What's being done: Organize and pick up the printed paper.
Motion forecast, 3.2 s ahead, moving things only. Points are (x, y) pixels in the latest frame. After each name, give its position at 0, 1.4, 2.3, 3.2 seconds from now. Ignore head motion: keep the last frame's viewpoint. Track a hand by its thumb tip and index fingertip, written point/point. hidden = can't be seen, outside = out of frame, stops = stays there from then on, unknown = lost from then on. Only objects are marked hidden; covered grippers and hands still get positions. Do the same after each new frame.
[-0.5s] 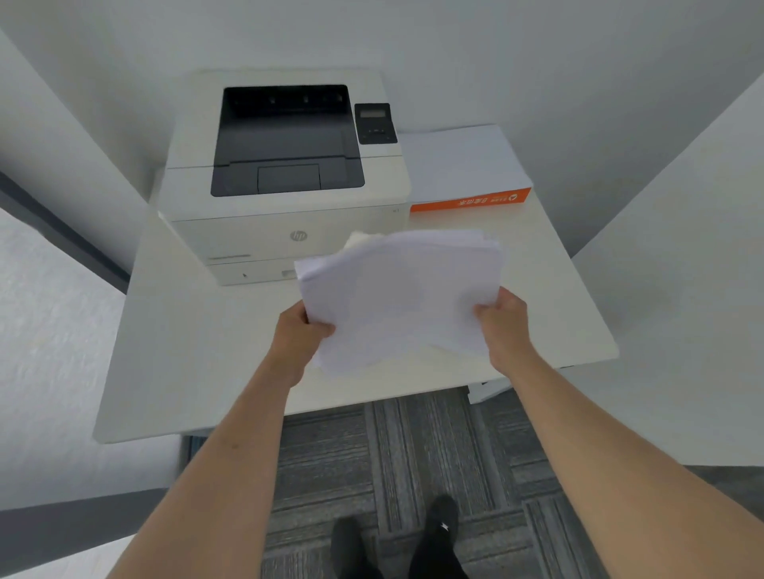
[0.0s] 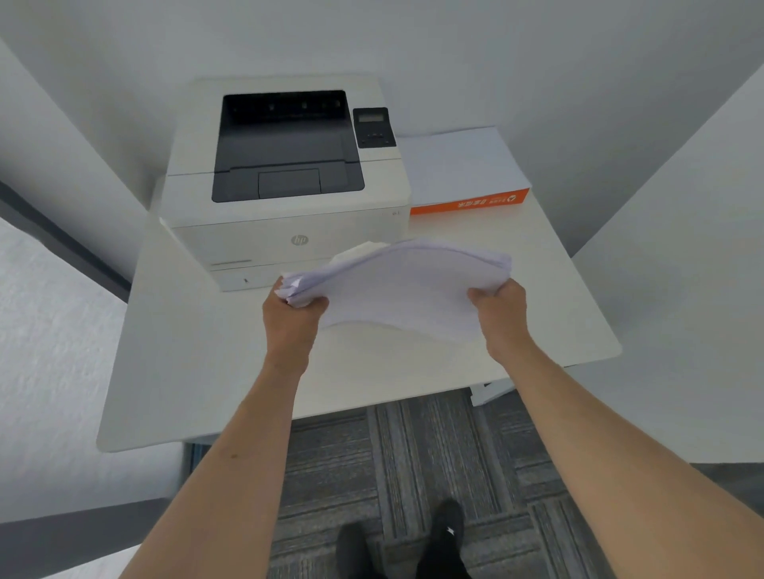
stack of white paper: (399, 286) (409, 299) (524, 243) (473, 162)
left hand: (325, 304)/(316, 280) (338, 333)/(334, 311) (442, 235)/(453, 224) (417, 181)/(417, 173)
right hand: (470, 295)/(469, 279) (477, 319)/(474, 304) (617, 254)/(605, 250) (541, 171)/(538, 165)

